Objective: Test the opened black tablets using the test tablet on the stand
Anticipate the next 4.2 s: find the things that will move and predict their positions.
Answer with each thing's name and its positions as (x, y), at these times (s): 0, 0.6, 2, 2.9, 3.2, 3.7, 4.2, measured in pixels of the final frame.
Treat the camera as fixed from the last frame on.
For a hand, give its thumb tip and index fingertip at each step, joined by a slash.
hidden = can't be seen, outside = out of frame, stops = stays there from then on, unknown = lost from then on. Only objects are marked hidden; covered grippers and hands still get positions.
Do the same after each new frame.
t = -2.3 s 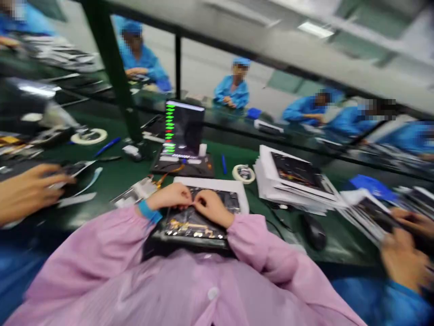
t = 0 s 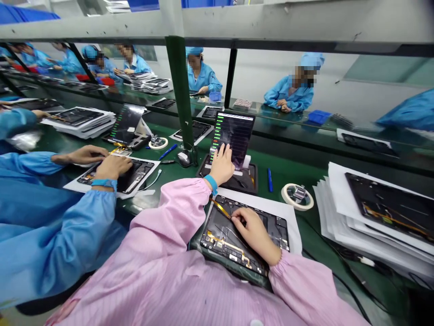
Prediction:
black cable with straight plug: (326, 261) (324, 249) (305, 262) (301, 254) (302, 261) (300, 256) (298, 255)
left hand: (231, 163)/(232, 150) (269, 214)/(263, 213) (274, 220)/(264, 219) (274, 218)/(265, 219) (274, 219)/(264, 220) (274, 218)/(265, 219) (259, 175)/(257, 179)
right hand: (234, 218)/(233, 220) (316, 245)/(313, 244) (297, 261)/(293, 258) (299, 262)/(296, 245) (304, 265)/(294, 255) (299, 262)/(291, 253) (294, 259)/(291, 252)

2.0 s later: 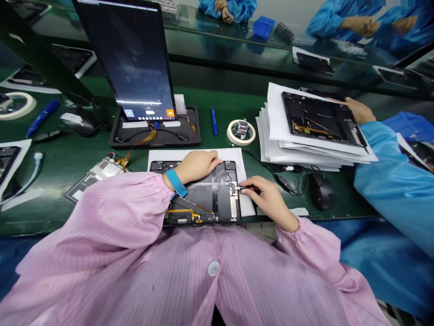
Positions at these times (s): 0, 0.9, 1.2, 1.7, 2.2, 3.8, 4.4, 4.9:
left hand: (220, 160)/(213, 162) (220, 159)/(213, 162) (220, 159)/(213, 164) (220, 158)/(213, 162) (187, 111)/(188, 120) (127, 67)/(99, 41) (218, 147)/(212, 147) (222, 158)/(212, 164)
right hand: (242, 188)/(238, 187) (243, 188)/(241, 175) (247, 189)/(239, 184) (243, 189)/(237, 184) (240, 187)/(237, 183) (240, 185)/(238, 181) (241, 186)/(236, 184) (243, 153)/(235, 143)

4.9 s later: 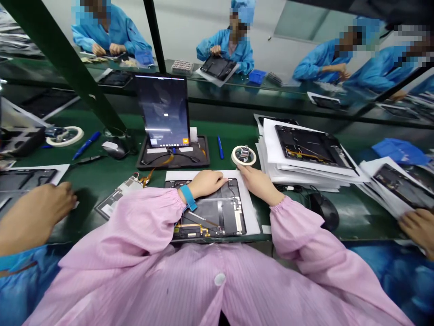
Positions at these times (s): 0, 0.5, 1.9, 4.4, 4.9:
black cable with angled plug: (245, 177) (248, 203) (241, 203) stops
right hand: (247, 175)/(239, 166) (251, 199)/(250, 200) (240, 205)/(239, 190) (285, 198)/(282, 189) (244, 208)/(242, 201)

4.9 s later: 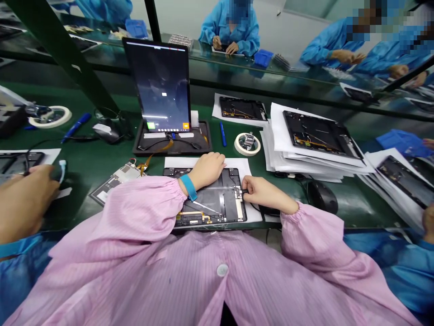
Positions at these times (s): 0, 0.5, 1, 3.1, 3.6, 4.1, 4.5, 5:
black computer mouse: (323, 197) (323, 197) (323, 197) hidden hidden (314, 197) (319, 195) (319, 195)
black cable with angled plug: (245, 191) (248, 192) (253, 188) (249, 189) (249, 189) (249, 189) (246, 191) (243, 187)
left hand: (226, 165)/(221, 165) (230, 165)/(222, 171) (229, 166)/(222, 171) (231, 165)/(223, 169) (231, 165)/(223, 170) (231, 165)/(222, 170) (230, 166)/(221, 170) (179, 120)/(169, 107)
right hand: (247, 197)/(246, 190) (248, 189)/(255, 200) (252, 187)/(249, 181) unknown

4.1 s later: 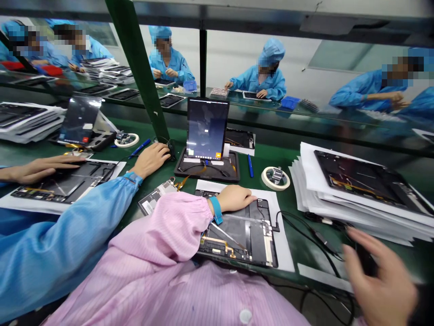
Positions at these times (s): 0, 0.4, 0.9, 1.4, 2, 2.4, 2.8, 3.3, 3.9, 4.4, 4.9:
opened black tablet on white sheet: (235, 230) (235, 230) (235, 230) (235, 230) (235, 230) (235, 230) (235, 230) (235, 230) (223, 225) (275, 150) (331, 145)
blue pen: (250, 166) (250, 166) (249, 159) (318, 174) (297, 223) (297, 226) (261, 188) (250, 171) stops
black cable with angled plug: (277, 228) (273, 228) (269, 211) (266, 197) stops
orange flex ribbon cable: hidden hidden (206, 208) (206, 208) (208, 210) (210, 211) (212, 213) (211, 211) (206, 201) (200, 189) (200, 189)
left hand: (257, 198)/(247, 201) (256, 198)/(246, 201) (214, 152)/(208, 142) (214, 159)/(204, 148) (224, 223)/(219, 213) (225, 223)/(218, 214) (211, 215)/(206, 214) (210, 211)/(208, 217) (220, 180)/(213, 191) (195, 150)/(204, 162) (217, 164)/(217, 171)
right hand: (319, 242)/(318, 223) (276, 230)/(272, 233) (248, 164)/(246, 159) (288, 161)/(288, 164) (268, 212)/(271, 217) (268, 212)/(271, 218) (253, 180)/(251, 175) (261, 145)/(268, 145) (228, 197)/(234, 195) (287, 147)/(286, 153) unknown

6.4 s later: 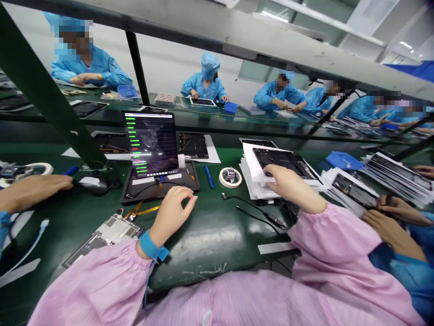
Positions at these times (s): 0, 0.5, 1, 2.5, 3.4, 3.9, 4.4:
opened black tablet on white sheet: (285, 163) (292, 163) (267, 166) hidden (205, 164) (203, 161) (223, 182)
left hand: (197, 197)/(196, 202) (269, 156)/(271, 167) (257, 178)/(258, 174) unknown
right hand: (266, 180)/(261, 173) (279, 167)/(274, 167) (291, 193)/(287, 188) (309, 172)/(311, 173) (306, 169)/(312, 172) (325, 164)/(332, 158) (243, 186)/(230, 183)

